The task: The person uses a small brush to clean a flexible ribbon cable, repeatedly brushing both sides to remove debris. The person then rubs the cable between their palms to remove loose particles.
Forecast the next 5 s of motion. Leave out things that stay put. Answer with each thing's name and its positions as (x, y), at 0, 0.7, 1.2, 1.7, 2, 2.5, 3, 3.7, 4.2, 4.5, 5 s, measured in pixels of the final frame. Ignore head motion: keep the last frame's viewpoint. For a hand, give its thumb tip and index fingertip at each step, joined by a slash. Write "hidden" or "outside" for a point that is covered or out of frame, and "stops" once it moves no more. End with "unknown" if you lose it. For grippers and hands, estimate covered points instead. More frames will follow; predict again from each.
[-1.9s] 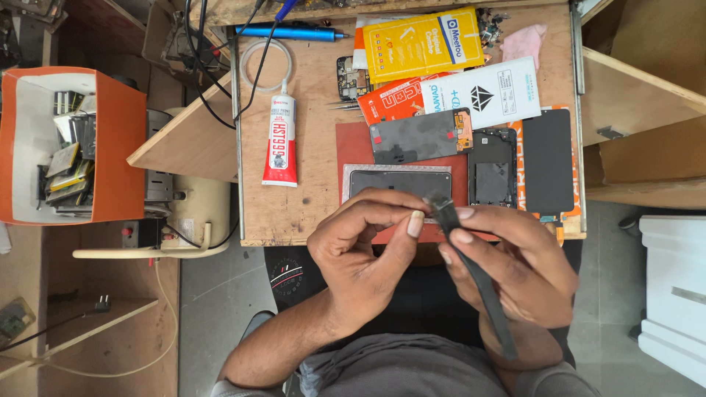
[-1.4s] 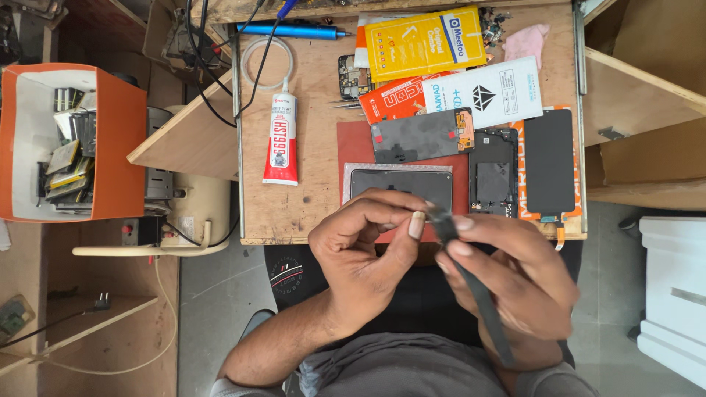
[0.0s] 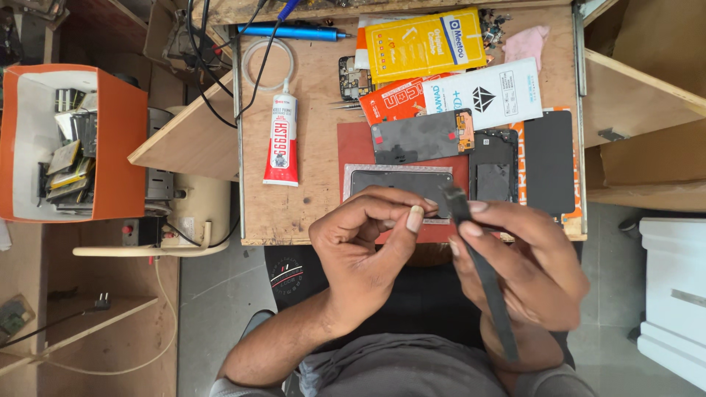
black cleaning brush: (485, 270) (474, 283) (488, 278) (480, 281) (474, 281) (473, 280) (485, 285) (473, 276) (484, 274) (481, 277) (480, 268)
right hand: (444, 234)/(464, 221) (444, 240)/(460, 230) (449, 243)/(465, 230) (446, 243)/(466, 230) (442, 244)/(461, 231) (442, 248)/(458, 232) (444, 247)/(465, 232) (439, 241)/(459, 225) (443, 240)/(462, 224) (440, 240)/(460, 226) (441, 231)/(460, 217)

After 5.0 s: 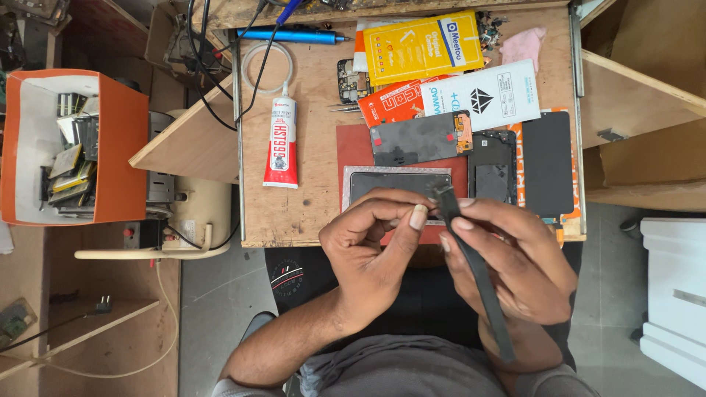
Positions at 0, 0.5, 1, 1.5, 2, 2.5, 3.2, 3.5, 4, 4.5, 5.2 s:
black cleaning brush: (479, 269) (472, 273) (479, 276) (484, 272) (488, 275) (577, 259) (582, 267) (528, 294) (489, 283) (488, 284) (493, 280)
tiny thin ribbon cable: (431, 213) (432, 214) (432, 215) (436, 215) (437, 219) (447, 230) (452, 241) (448, 231) hidden hidden (442, 224)
left hand: (416, 214)/(419, 212) (417, 214)/(418, 212) (420, 216)/(421, 214) (420, 216)/(422, 214) (418, 219)/(420, 219) (425, 229)/(432, 232) (431, 242)/(437, 231) (429, 237)/(429, 230) (424, 229)/(426, 225) stops
right hand: (440, 232)/(459, 218) (438, 239)/(456, 223) (440, 238)/(460, 223) (444, 236)/(464, 224) (453, 237)/(476, 225) (545, 228)/(549, 217) (546, 255)/(556, 223) (489, 271)/(501, 257) (455, 266)/(474, 247) (450, 254)/(468, 235) (456, 250)/(476, 231)

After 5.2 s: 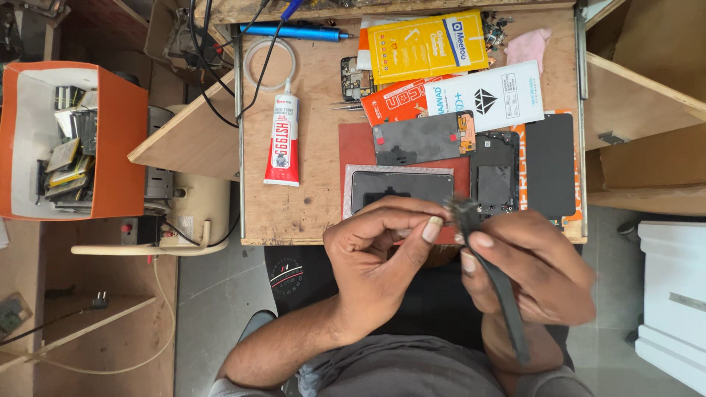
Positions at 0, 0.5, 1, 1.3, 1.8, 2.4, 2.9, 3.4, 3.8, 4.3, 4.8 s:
black cleaning brush: (500, 281) (489, 273) (484, 280) (484, 280) (489, 277) (481, 275) (538, 279) (548, 254) (530, 251) (513, 248) (528, 255)
tiny thin ribbon cable: (448, 224) (444, 220) (445, 218) (445, 218) (446, 216) (448, 218) (450, 220) (457, 239) stops
left hand: (431, 223)/(432, 219) (428, 222)/(432, 218) (428, 221)/(432, 217) (427, 219)/(431, 215) (427, 219)/(431, 215) (430, 222)/(433, 218) (429, 221)/(436, 222) (441, 233)/(444, 233) (441, 236)/(441, 238) (444, 240)/(446, 237) (438, 233)/(446, 233)
right hand: (462, 250)/(483, 231) (460, 239)/(477, 224) (454, 241)/(471, 223) (456, 240)/(470, 226) (453, 239)/(469, 227) (455, 242)/(471, 230) (505, 230)/(522, 218) (512, 234)/(504, 224) (454, 243)/(482, 228) (445, 248)/(465, 220) (467, 231)/(477, 225)

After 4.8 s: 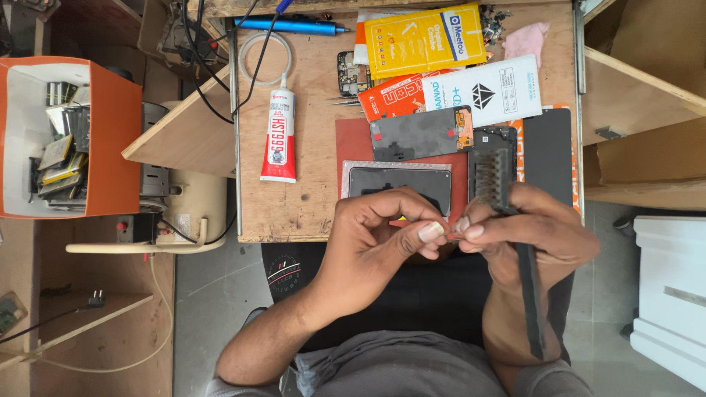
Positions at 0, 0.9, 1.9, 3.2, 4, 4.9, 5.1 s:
black cleaning brush: (525, 251) (528, 259) (532, 265) (554, 265) (529, 307) (496, 291) (506, 291)
tiny thin ribbon cable: (451, 234) (459, 242) (461, 245) (450, 244) (447, 238) stops
left hand: (435, 230)/(443, 229) (443, 245)/(449, 239) (444, 252)/(448, 241) (436, 249)/(436, 252) (429, 241)/(429, 243) (433, 242)/(433, 233) (432, 242)/(435, 233)
right hand: (464, 228)/(474, 222) (461, 236)/(479, 226) (474, 248)/(484, 232) (535, 270)/(502, 248) (481, 293)/(512, 260) (453, 262)/(481, 247) (457, 265)/(486, 247)

